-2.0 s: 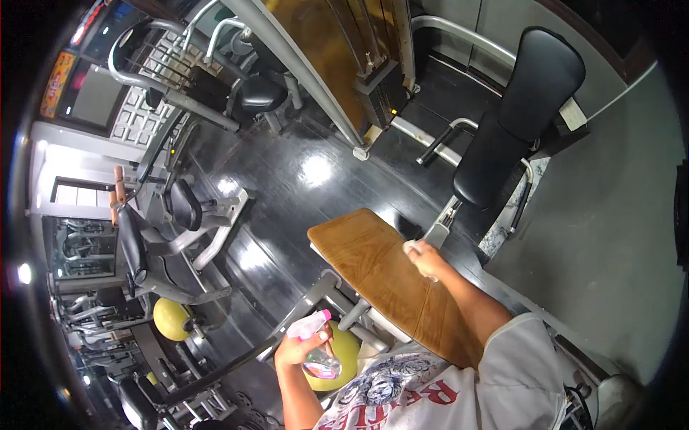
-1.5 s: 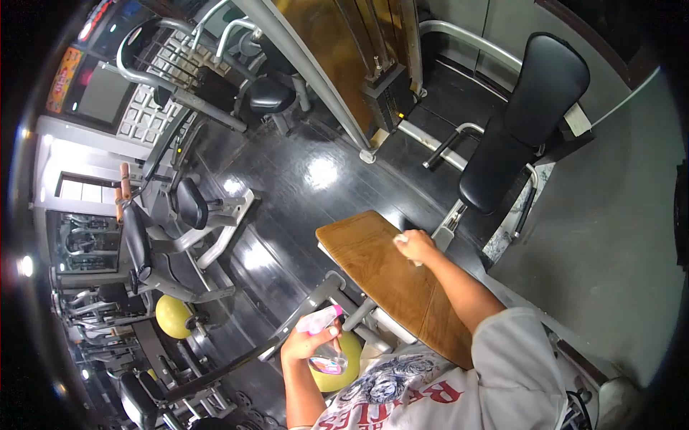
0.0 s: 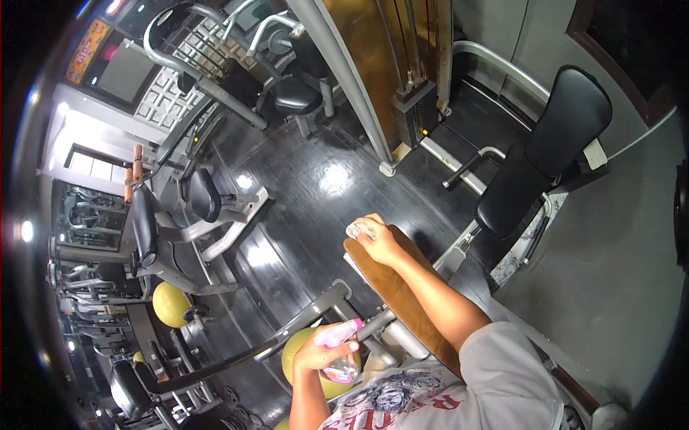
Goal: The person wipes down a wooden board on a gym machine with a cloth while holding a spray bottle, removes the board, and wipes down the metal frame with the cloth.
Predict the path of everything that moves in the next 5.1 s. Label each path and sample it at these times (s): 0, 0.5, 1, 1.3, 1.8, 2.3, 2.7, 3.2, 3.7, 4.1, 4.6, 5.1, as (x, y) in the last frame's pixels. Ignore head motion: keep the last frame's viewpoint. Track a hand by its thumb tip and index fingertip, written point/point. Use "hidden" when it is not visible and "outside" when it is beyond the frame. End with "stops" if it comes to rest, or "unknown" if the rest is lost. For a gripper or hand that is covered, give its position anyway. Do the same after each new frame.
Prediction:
clear spray bottle with pink nozzle: (339, 360) (335, 356) (343, 358) (345, 354) (352, 357) (347, 352) (339, 352) (345, 354) (345, 347) (344, 350) (338, 338) (344, 342)
small white cloth: (355, 230) (385, 275) (377, 270) (387, 286) (379, 278) (349, 253) (408, 310) (362, 250) (416, 304) (360, 230) (411, 286) (381, 243)
left hand: (356, 347)/(355, 339) (350, 342)/(351, 336) (362, 346)/(361, 339) (365, 340)/(364, 337) (371, 344)/(370, 339) (367, 338)/(367, 332) (354, 339)/(354, 333) (360, 340)/(360, 332) (361, 332)/(362, 328) (360, 336)/(361, 330) (352, 324)/(353, 320) (357, 328)/(358, 324)
right hand: (357, 231)/(357, 223) (383, 280)/(380, 271) (376, 273)/(373, 269) (387, 286)/(384, 285) (380, 280)/(376, 278) (352, 254)/(351, 254) (405, 313)/(402, 309) (361, 251)/(360, 248) (425, 312)/(415, 305) (362, 232)/(356, 223) (422, 295)/(406, 274) (377, 236)/(384, 231)

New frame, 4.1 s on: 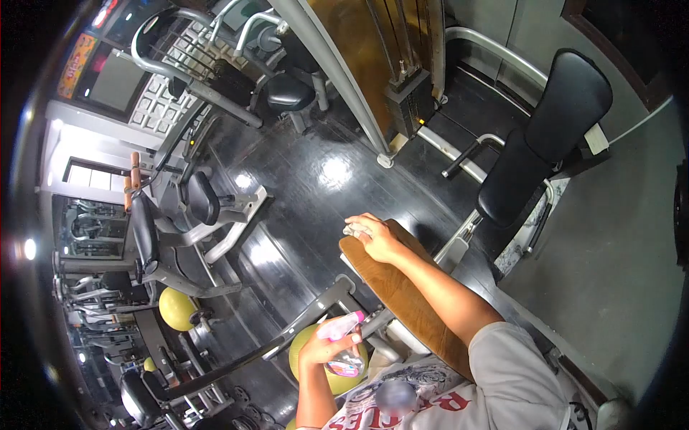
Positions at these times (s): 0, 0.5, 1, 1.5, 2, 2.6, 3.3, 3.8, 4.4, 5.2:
clear spray bottle with pink nozzle: (342, 354) (336, 342) (342, 345) (338, 338) (348, 332) (327, 357) (342, 359) (351, 371) (381, 389) (357, 387)
small white cloth: (354, 229) (410, 285) (377, 241) (393, 250) (429, 270) (401, 224) (434, 253) (492, 310) (454, 283) (442, 304)
left hand: (358, 339)/(359, 333) (349, 328)/(351, 322) (354, 332)/(356, 327) (351, 323)/(352, 318) (360, 317)/(361, 315) (328, 337)/(329, 331) (346, 344)/(347, 334) (353, 357)/(356, 346) (397, 373)/(396, 361) (415, 366)/(382, 358)
right hand: (357, 231)/(350, 223) (421, 294)/(403, 273) (372, 234)/(380, 228) (388, 249)/(393, 238) (428, 266)/(426, 258) (396, 225)/(394, 224) (429, 253)/(436, 245) (486, 306)/(493, 304) (448, 280)/(451, 278) (442, 298)/(437, 293)

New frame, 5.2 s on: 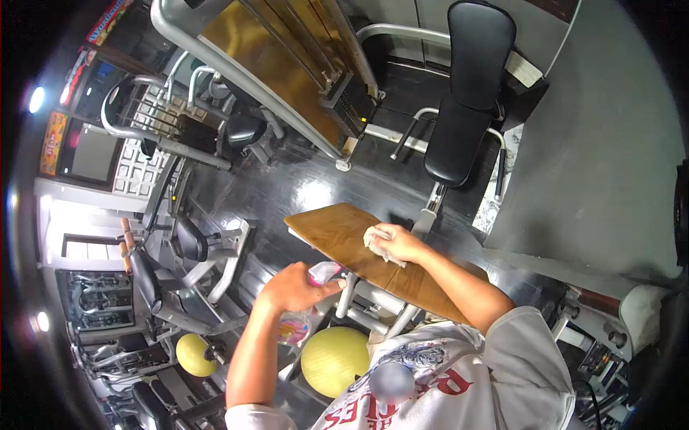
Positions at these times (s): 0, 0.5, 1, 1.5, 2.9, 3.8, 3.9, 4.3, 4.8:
clear spray bottle with pink nozzle: (297, 317) (295, 302) (308, 310) (304, 272) (311, 255) (312, 264) stops
small white cloth: (379, 243) (357, 247) (338, 253) (350, 258) (352, 236) (353, 231) (370, 219) (348, 241) (332, 251)
left hand: (342, 286)/(319, 290) (340, 268)/(323, 273) (309, 267)/(312, 261) (304, 224)/(315, 223) (319, 215)/(321, 213) (323, 224)/(322, 221) stops
right hand: (374, 236)/(371, 235) (352, 251)/(349, 241) (337, 260)/(333, 247) (348, 267)/(346, 255) (348, 242)/(349, 238) (349, 237)/(352, 225) (366, 223)/(370, 218) (342, 249)/(345, 238) (332, 258)/(328, 240)

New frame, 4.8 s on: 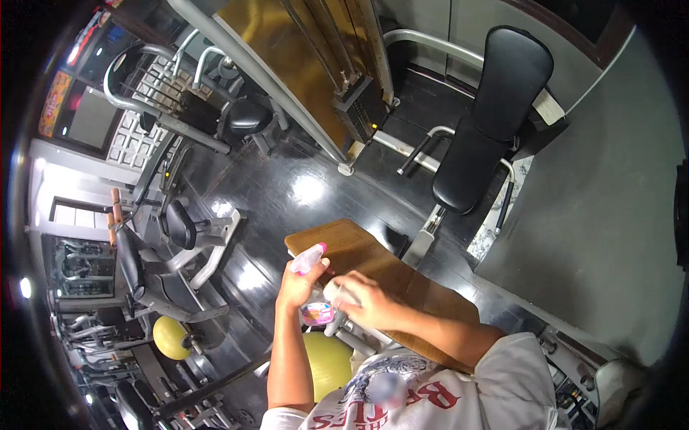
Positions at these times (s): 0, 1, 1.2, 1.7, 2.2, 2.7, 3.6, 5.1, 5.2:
small white cloth: (339, 293) (375, 242) (338, 255) (374, 262) (408, 260) (364, 272) (416, 261) (408, 290) (398, 316)
right hand: (338, 301)/(336, 281) (373, 243)/(372, 241) (344, 259)/(339, 248) (371, 267)/(371, 260) (405, 261)/(408, 257) (363, 278)/(364, 266) (408, 264)/(413, 260) (403, 295)/(410, 288) (390, 324)/(396, 310)

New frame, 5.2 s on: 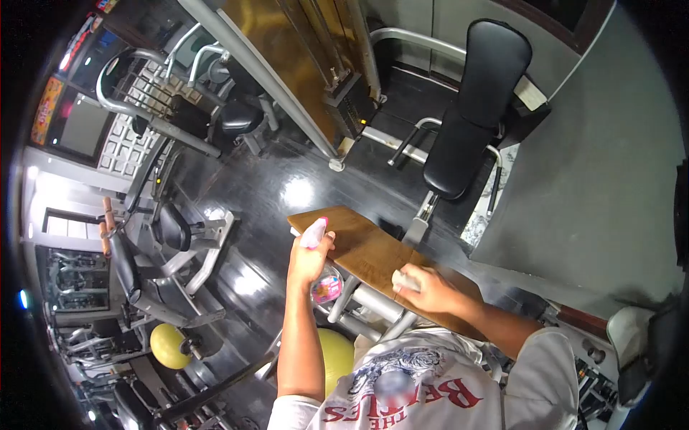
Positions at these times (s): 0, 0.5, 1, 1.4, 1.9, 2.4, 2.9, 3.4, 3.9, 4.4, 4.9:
clear spray bottle with pink nozzle: (324, 273) (321, 279) (321, 278) (321, 279) (319, 280) (338, 337) (378, 286) (402, 272) (295, 278) (322, 287) (337, 274)
small white cloth: (405, 281) (391, 249) (366, 268) (413, 306) (369, 284) (469, 322) (469, 323) (459, 313) (464, 289) (418, 258) (433, 263)
left hand: (331, 235)/(329, 232) (331, 240)/(328, 231) (331, 241)/(329, 236) (332, 243)/(330, 237) (335, 246)/(331, 239) (388, 317)/(390, 313) (469, 293)/(414, 304) (482, 277)/(428, 292) (297, 206)/(325, 257) (310, 216)/(349, 257) (326, 202)/(353, 247)
right hand: (398, 289)/(403, 276) (387, 255)/(393, 245) (368, 279)/(363, 261) (414, 320)/(414, 303) (372, 294)/(369, 281) (465, 327)/(471, 318) (466, 327)/(472, 317) (455, 319)/(459, 309) (461, 297)/(461, 292) (414, 259)/(417, 256) (430, 266)/(433, 264)

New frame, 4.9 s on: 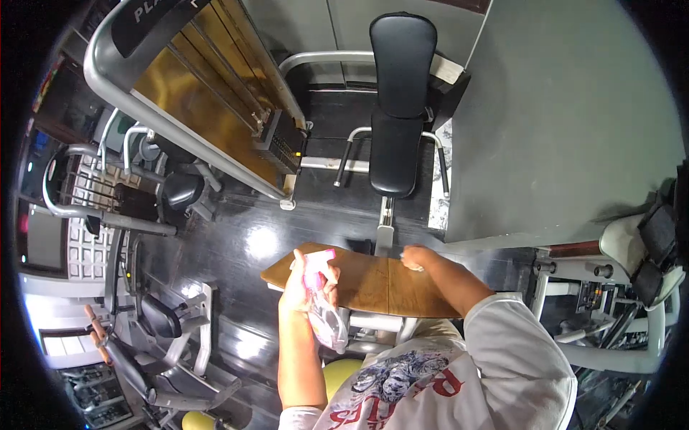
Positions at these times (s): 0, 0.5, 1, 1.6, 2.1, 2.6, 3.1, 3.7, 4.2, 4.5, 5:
clear spray bottle with pink nozzle: (325, 311) (319, 306) (320, 308) (321, 315) (325, 317) (328, 316) stops
small white cloth: (411, 262) (442, 260) (379, 256) (384, 294) (418, 303) (390, 308) (443, 312) (451, 313) (386, 304) (416, 309) (405, 311)
left hand: (288, 249)/(329, 281) (305, 253)/(332, 278) (313, 256)/(337, 276) (320, 259)/(338, 284) (322, 258)/(342, 287) (322, 256)/(341, 285) (322, 259)/(341, 288) (332, 259)/(346, 286) (335, 262)/(347, 287) (332, 260)/(347, 286) (329, 260)/(345, 286)
right hand: (409, 266)/(411, 263) (439, 266)/(442, 264) (378, 263)/(378, 259) (384, 300)/(382, 292) (419, 311)/(415, 300) (392, 316)/(383, 311) (442, 319)/(433, 313) (454, 321)/(442, 318) (390, 312)/(378, 309) (419, 317)/(407, 312) (409, 319)/(396, 317)

